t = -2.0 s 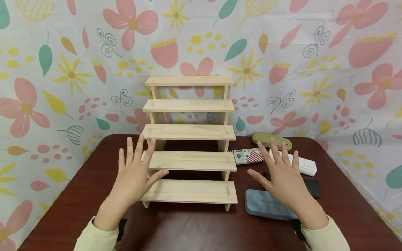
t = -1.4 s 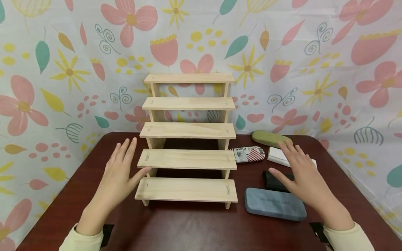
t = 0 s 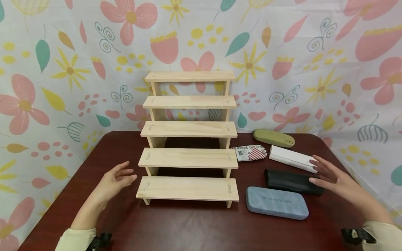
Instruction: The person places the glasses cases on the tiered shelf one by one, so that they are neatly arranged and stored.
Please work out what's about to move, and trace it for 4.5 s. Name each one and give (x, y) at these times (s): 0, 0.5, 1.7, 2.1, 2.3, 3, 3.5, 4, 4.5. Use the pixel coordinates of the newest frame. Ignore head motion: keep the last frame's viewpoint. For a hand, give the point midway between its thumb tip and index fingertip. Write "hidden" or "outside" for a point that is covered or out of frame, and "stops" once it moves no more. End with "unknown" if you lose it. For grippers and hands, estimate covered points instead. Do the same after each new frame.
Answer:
black glasses case: (293, 182) (293, 182) (294, 182) (294, 181) (294, 181) (296, 170) (287, 139) (269, 106) (252, 82)
left hand: (139, 168) (144, 175) (150, 182) stops
right hand: (319, 167) (321, 173) (317, 182) (319, 181) (319, 181) (322, 172) (314, 142) (296, 111) (280, 88)

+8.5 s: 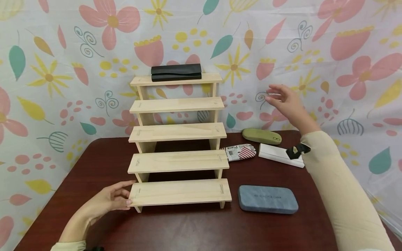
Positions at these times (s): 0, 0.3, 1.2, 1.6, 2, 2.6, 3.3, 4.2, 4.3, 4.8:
white glasses case: (281, 155) (281, 155) (281, 155) (281, 155) (284, 155) (283, 154) (284, 153) (273, 130) (269, 126) (253, 112)
right hand: (273, 92) (291, 109) (313, 146) (308, 156) (306, 158) (306, 158) (308, 153) (300, 131) (297, 127) (281, 112)

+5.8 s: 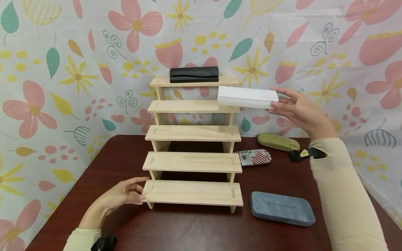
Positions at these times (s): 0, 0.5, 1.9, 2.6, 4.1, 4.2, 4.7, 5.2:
white glasses case: (248, 98) (209, 96) (193, 101) stops
right hand: (278, 97) (239, 93) (226, 96) (272, 107) (275, 151) (274, 152) (271, 156) (271, 156)

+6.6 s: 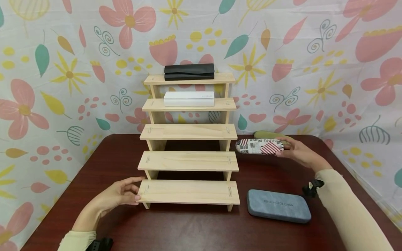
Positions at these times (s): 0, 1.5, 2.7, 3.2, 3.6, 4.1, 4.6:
newspaper and flag print glasses case: (259, 146) (254, 125) (198, 126) (187, 127) stops
right hand: (281, 146) (281, 127) (223, 125) (211, 125) (211, 124) (213, 125) (242, 123)

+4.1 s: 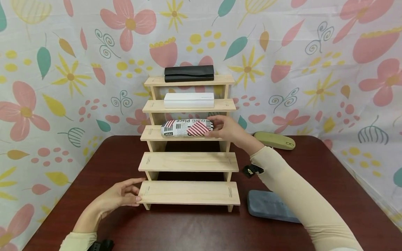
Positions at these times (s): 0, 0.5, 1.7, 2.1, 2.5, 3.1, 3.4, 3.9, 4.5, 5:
blue glasses case: (274, 207) (274, 207) (274, 207) (274, 207) (274, 207) (280, 206) (280, 205) (280, 203) (279, 201) (287, 191)
right hand: (213, 126) (242, 123) (292, 164) (301, 178) (306, 192) (304, 202) (303, 204) (302, 200) (304, 193) (314, 186)

